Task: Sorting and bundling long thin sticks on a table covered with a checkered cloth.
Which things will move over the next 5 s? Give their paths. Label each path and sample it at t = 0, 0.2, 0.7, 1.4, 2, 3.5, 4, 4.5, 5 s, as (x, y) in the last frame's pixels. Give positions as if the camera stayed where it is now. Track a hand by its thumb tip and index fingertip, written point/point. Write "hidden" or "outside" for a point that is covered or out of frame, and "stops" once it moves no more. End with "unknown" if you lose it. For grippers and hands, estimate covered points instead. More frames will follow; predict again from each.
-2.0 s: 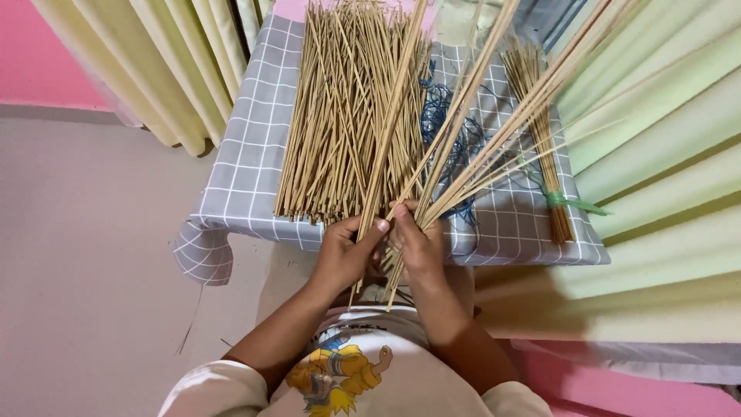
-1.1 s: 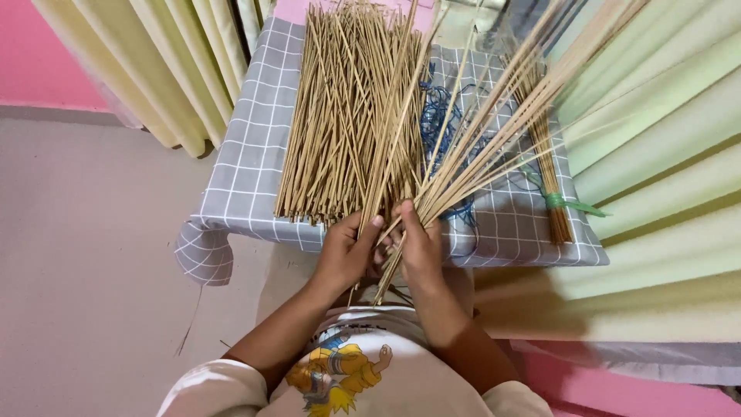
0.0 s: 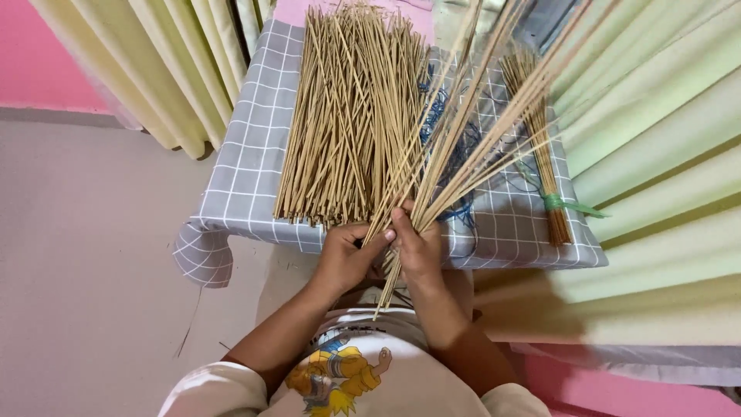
bundle of long thin sticks: (477, 133) (486, 133) (476, 132) (492, 131) (488, 131) (649, 150) (592, 111) (601, 114) (603, 117)
small handful of thin sticks: (415, 156) (391, 145) (418, 150) (426, 143) (425, 149) hidden hidden hidden hidden
left hand: (392, 232)/(386, 253) (384, 223)/(385, 254) (388, 227)/(384, 257) (383, 226)/(384, 251) (388, 229)/(388, 256) (268, 150)/(250, 185) (293, 151)/(290, 152) (290, 146)/(287, 150) (285, 142)/(281, 143)
right hand: (399, 208)/(399, 205) (418, 205)/(404, 216) (400, 209)/(394, 204) (417, 204)/(414, 193) (410, 202)/(404, 200) (691, 109)/(638, 134) (508, 177)/(504, 200) (514, 177)/(505, 205) (516, 174)/(504, 204)

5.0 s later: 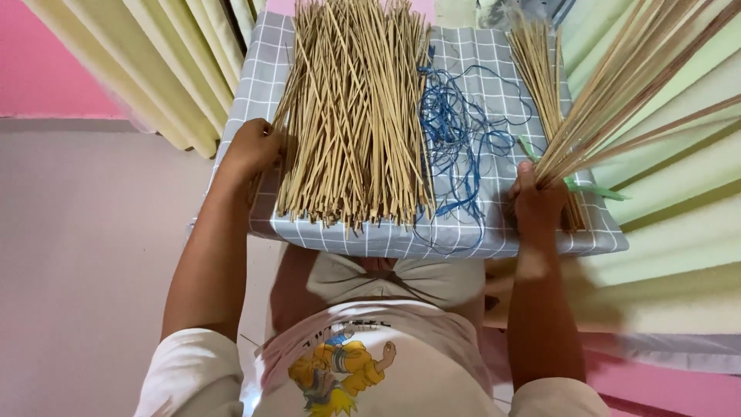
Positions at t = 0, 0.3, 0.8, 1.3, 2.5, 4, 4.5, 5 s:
bundle of long thin sticks: (619, 93) (620, 92) (619, 82) (611, 82) (454, 94) (530, 98) (512, 110) (523, 96)
small handful of thin sticks: (281, 107) (277, 90) (268, 41) (265, 34) (299, 53) (363, 84) (413, 106) (362, 88)
left hand: (282, 140)/(280, 141) (274, 127)/(267, 124) (262, 100)/(254, 101) (287, 59)/(280, 83) (297, 75)/(340, 80) (357, 178)/(376, 177) (388, 200)/(403, 211) (355, 193)/(371, 205)
right hand: (524, 160)/(512, 193) (525, 161)/(513, 189) (531, 142)/(515, 182) (514, 164)/(506, 201) (378, 194)/(374, 208) (406, 191)/(395, 190) (397, 193)/(396, 191) (419, 182)/(411, 181)

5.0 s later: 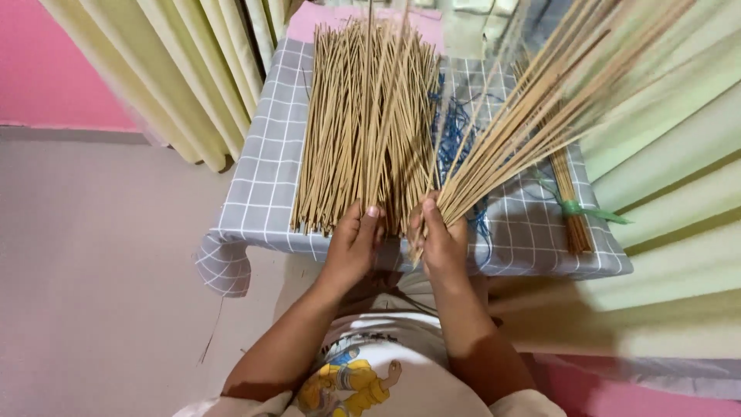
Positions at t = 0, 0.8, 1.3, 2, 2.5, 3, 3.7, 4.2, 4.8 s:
bundle of long thin sticks: (530, 122) (556, 112) (513, 131) (532, 117) (524, 127) (645, 128) (638, 124) (512, 116) (558, 104)
small handful of thin sticks: (380, 110) (372, 108) (422, 130) (413, 128) (403, 132) (398, 112) (414, 121) (436, 124) (391, 113)
left hand: (369, 208)/(384, 220) (364, 213)/(380, 215) (397, 226)/(407, 237) (386, 219)/(399, 226) (389, 220)/(403, 228) (372, 218)/(390, 226) (380, 219)/(395, 223) (387, 223)/(397, 231) (370, 215)/(383, 216)
right hand: (430, 199)/(422, 198) (455, 196)/(437, 201) (411, 207)/(410, 207) (420, 203)/(413, 200) (427, 201)/(415, 203) (493, 195)/(499, 191) (507, 196)/(512, 205) (398, 213)/(397, 212) (444, 193)/(437, 195)

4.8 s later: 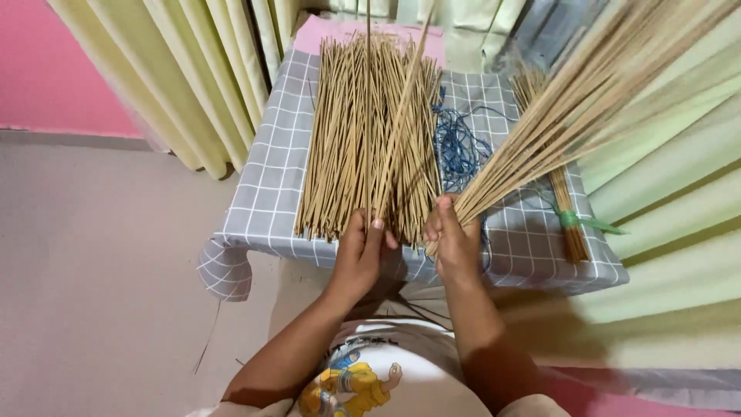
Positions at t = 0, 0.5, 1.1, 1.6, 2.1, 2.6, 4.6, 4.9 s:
bundle of long thin sticks: (556, 116) (662, 165) (601, 144) (561, 132) (533, 132) (565, 138) (643, 172) (611, 119)
small handful of thin sticks: (396, 122) (394, 123) (421, 134) (390, 129) (448, 160) hidden hidden hidden
left hand: (374, 219)/(386, 221) (370, 218)/(385, 217) (386, 219)/(399, 223) (377, 219)/(394, 228) (394, 231)/(401, 231) (377, 227)/(397, 231) (326, 221)/(326, 207) (297, 168)/(294, 169)
right hand: (445, 199)/(438, 202) (566, 186)/(548, 208) (470, 218)/(468, 217) (444, 198)/(434, 201) (411, 212)/(406, 208) (443, 203)/(435, 207) (545, 184)/(544, 205) (526, 192)/(518, 215)

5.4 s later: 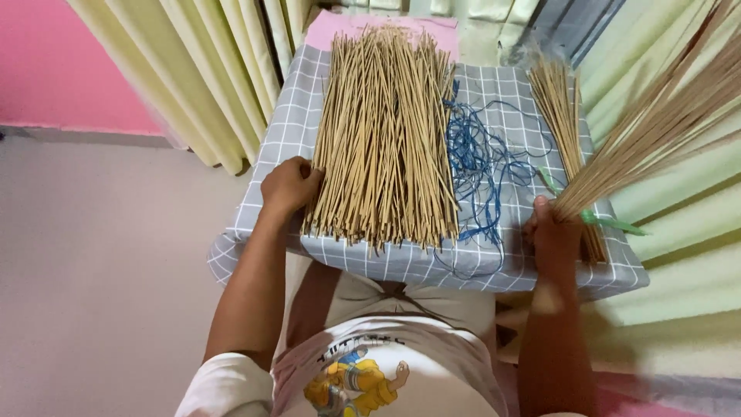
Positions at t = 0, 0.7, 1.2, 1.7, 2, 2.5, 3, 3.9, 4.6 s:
bundle of long thin sticks: (648, 127) (634, 139) (639, 145) (562, 131) (538, 140) (531, 150) (487, 140) (519, 131) (533, 125)
small handful of thin sticks: hidden (308, 117) (294, 97) (410, 124) (411, 122) (379, 127) (360, 121) (401, 132) (402, 138)
left hand: (317, 173)/(311, 170) (309, 157)/(307, 163) (300, 153)/(303, 161) (415, 205)/(412, 203) (394, 199)/(413, 206) (380, 198)/(390, 188) (373, 194)/(378, 180) (406, 235)/(402, 219) (401, 232)/(396, 219)
right hand: (538, 198)/(531, 221) (540, 197)/(531, 224) (545, 196)/(533, 224) (439, 223)/(444, 225) (427, 225)/(426, 231) (409, 239)/(406, 239) (383, 258)/(386, 258) (408, 222)/(404, 214) (432, 213)/(423, 222)

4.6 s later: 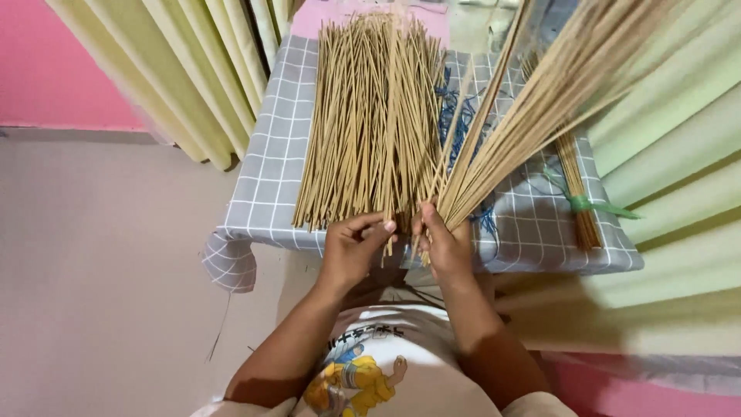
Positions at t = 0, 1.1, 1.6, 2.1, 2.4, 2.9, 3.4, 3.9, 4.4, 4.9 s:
bundle of long thin sticks: (527, 110) (558, 145) (571, 145) (632, 141) (657, 147) (390, 80) (184, 157) (204, 158) (204, 175) (209, 195)
left hand: (396, 224)/(391, 211) (406, 238)/(405, 231) (427, 257)/(420, 249) (425, 266)/(415, 269) (422, 266)/(415, 275) (440, 213)/(407, 145) (316, 178)/(329, 207) (331, 178)/(346, 213) (347, 208)/(340, 239) (348, 235)/(340, 249)
right hand: (427, 203)/(417, 213) (424, 207)/(425, 206) (442, 204)/(435, 195) (495, 217)/(505, 217) (547, 194)/(548, 198) (427, 192)/(439, 194) (362, 248)/(359, 208) (380, 228)/(388, 187) (358, 267)/(364, 197) (370, 294)/(369, 288)

